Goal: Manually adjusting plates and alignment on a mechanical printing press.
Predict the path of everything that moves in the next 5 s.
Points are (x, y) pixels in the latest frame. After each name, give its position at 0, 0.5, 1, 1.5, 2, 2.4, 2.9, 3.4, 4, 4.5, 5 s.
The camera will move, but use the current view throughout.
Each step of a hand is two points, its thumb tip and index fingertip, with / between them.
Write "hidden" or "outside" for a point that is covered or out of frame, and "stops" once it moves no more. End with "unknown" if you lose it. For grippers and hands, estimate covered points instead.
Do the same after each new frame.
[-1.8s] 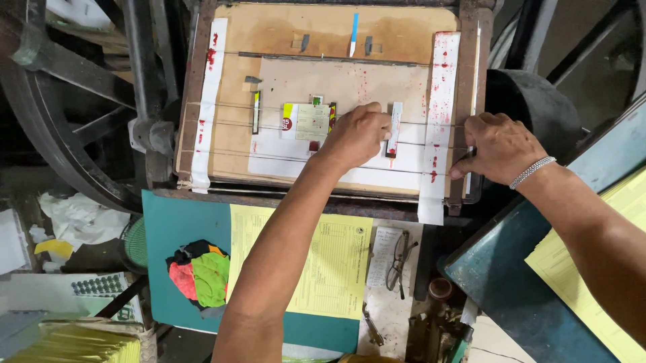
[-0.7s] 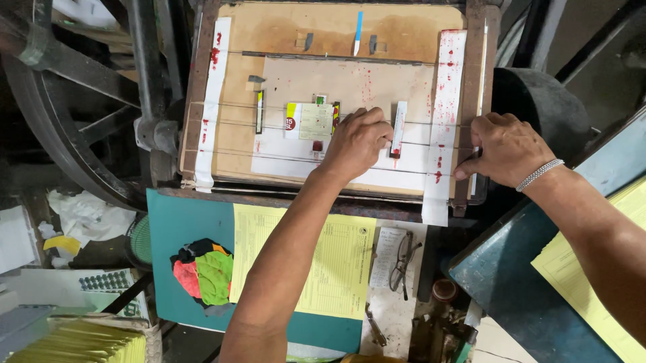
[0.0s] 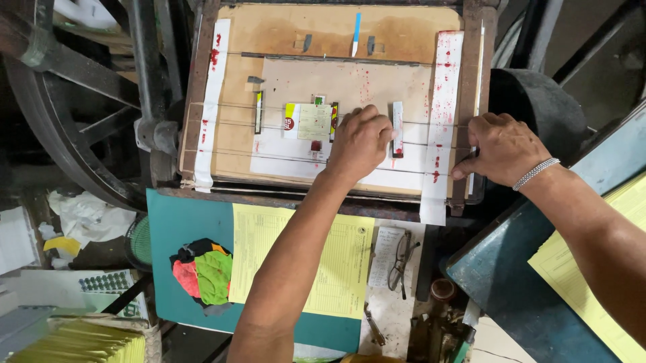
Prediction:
left hand: (395, 133)/(387, 134) (400, 136)/(387, 127) (399, 136)/(386, 133) (399, 135)/(385, 132) (405, 135)/(388, 129) (398, 132)/(400, 129) (398, 132)/(392, 118) (388, 123)/(391, 121) (389, 123)/(393, 119) (402, 140)/(403, 124) (403, 144)/(402, 128)

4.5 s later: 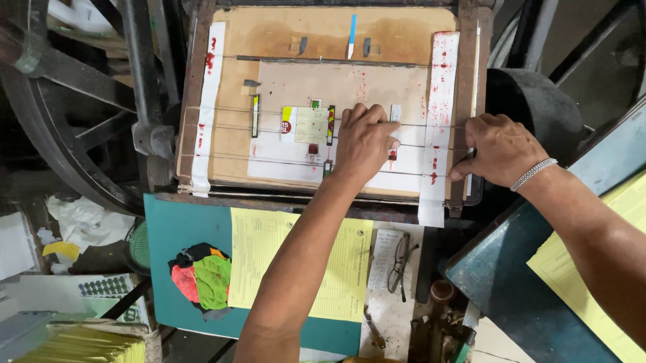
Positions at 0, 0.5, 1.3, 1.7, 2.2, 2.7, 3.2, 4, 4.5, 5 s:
hinged metal frame with strings and white paper strips: (325, 110) (324, 115) (327, 114) (330, 113) (330, 114) (330, 118) (349, 88) hidden hidden hidden
small white strip with red-inked tip: (395, 132) (395, 135) (398, 135) (399, 134) (400, 135) (408, 151) (408, 151) hidden hidden hidden
slim metal tool: (372, 328) (372, 328) (372, 328) (372, 328) (372, 328) (372, 328) (372, 328) (372, 328) (392, 330) (457, 333)
left hand: (397, 144)/(398, 128) (399, 148)/(398, 132) (398, 143)/(399, 131) (401, 144)/(401, 128) (400, 148)/(402, 128) (347, 169)/(335, 144) (204, 293)/(189, 279) (206, 301)/(197, 305) (209, 302)/(203, 292) (218, 308)/(199, 288)
right hand: (454, 180)/(475, 149) (454, 180)/(475, 147) (457, 183)/(479, 151) (457, 183)/(480, 151) (460, 182)/(481, 151) (460, 183)/(481, 150) (511, 168)/(537, 137) (380, 356)/(392, 337) (392, 354)/(402, 357) (452, 335)/(464, 333)

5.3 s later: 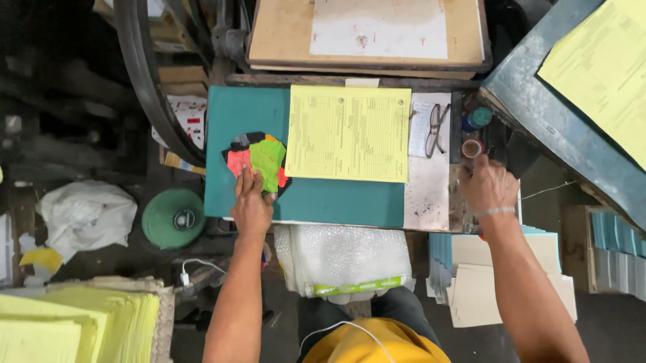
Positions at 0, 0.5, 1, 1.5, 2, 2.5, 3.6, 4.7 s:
green-handled ink knife: (496, 186) (496, 186) (496, 186) (496, 186) (496, 186) (496, 186) (461, 187) (424, 197)
left hand: (272, 196)/(258, 173) (264, 188)/(257, 164) (306, 179)/(278, 139) (308, 177)/(279, 138) stops
right hand: (463, 170)/(480, 168) (391, 245)/(389, 241) (475, 205)/(497, 206) (471, 212)/(490, 212) (472, 211)/(491, 209) (466, 204)/(500, 196) (455, 206)/(456, 214) (466, 158)/(474, 167)

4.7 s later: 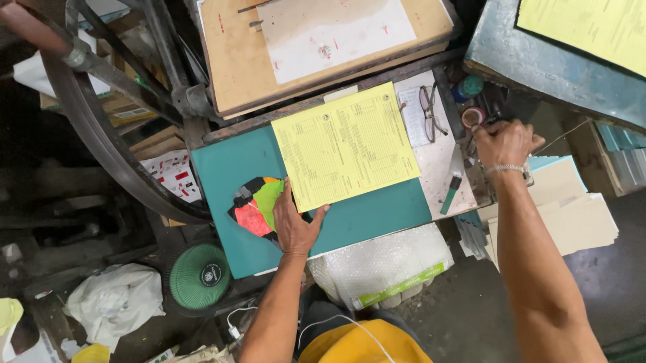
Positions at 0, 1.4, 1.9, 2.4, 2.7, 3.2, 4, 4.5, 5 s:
small dark metal piece: hidden hidden (415, 43) (391, 25) (390, 21) (390, 19) (391, 24) (396, 35) hidden
right hand: (477, 130)/(488, 136) (506, 115)/(515, 122) (423, 40)/(419, 39) (399, 19)/(394, 9) (391, 16)/(390, 8) (391, 18)/(388, 17) (393, 27)/(393, 23) (396, 28)/(396, 23) (444, 81)/(446, 76)

